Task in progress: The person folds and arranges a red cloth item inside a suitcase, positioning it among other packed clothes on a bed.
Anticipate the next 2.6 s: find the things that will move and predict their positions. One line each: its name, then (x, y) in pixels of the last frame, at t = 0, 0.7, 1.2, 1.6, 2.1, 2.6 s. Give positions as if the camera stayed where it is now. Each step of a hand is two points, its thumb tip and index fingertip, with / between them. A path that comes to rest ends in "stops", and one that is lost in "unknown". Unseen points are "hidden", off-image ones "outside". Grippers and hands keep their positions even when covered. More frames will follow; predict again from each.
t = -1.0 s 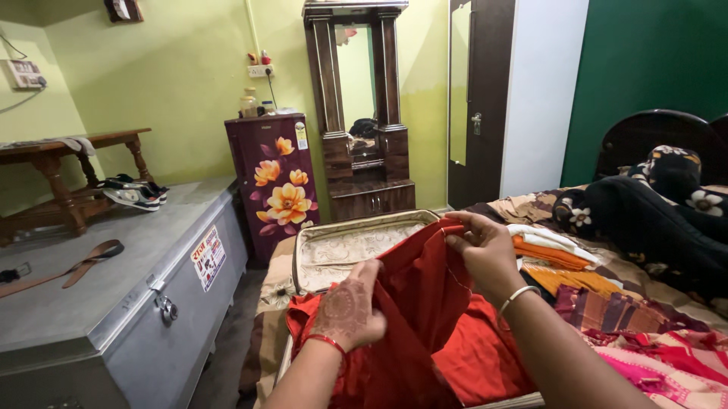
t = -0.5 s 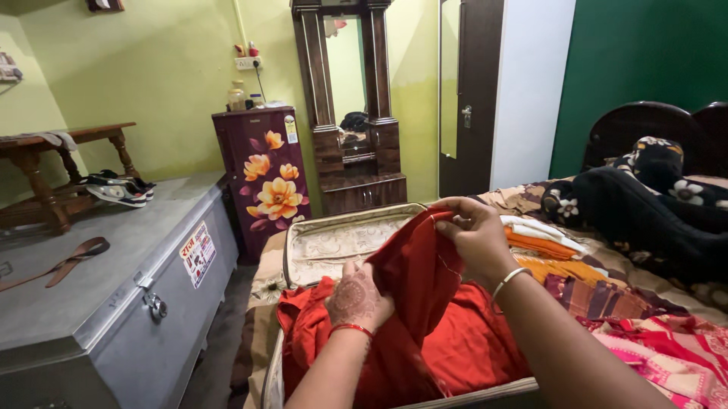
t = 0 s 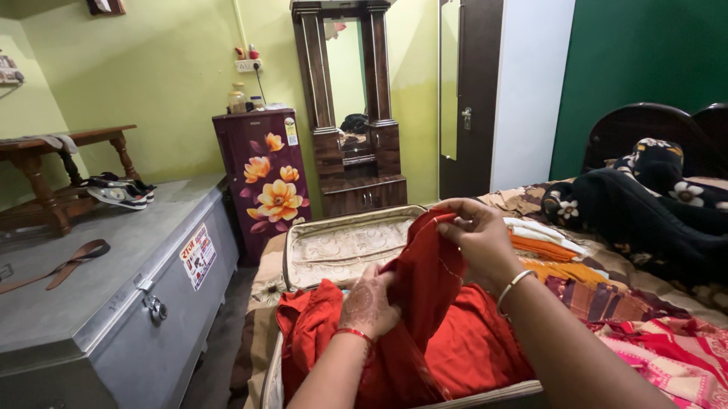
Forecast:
red cloth garment: (412, 307) (405, 302) (395, 301) (403, 301) (424, 324) (430, 325)
left hand: (396, 310)/(395, 278) (353, 296)/(373, 271) (327, 305)/(331, 294) (300, 325)/(309, 313) (371, 377)/(377, 367) (380, 366)/(400, 345)
right hand: (440, 226)/(434, 210) (457, 214)/(454, 205) (473, 209)/(471, 200) (493, 206)/(493, 196) (486, 219)/(486, 210) (484, 219)/(483, 212)

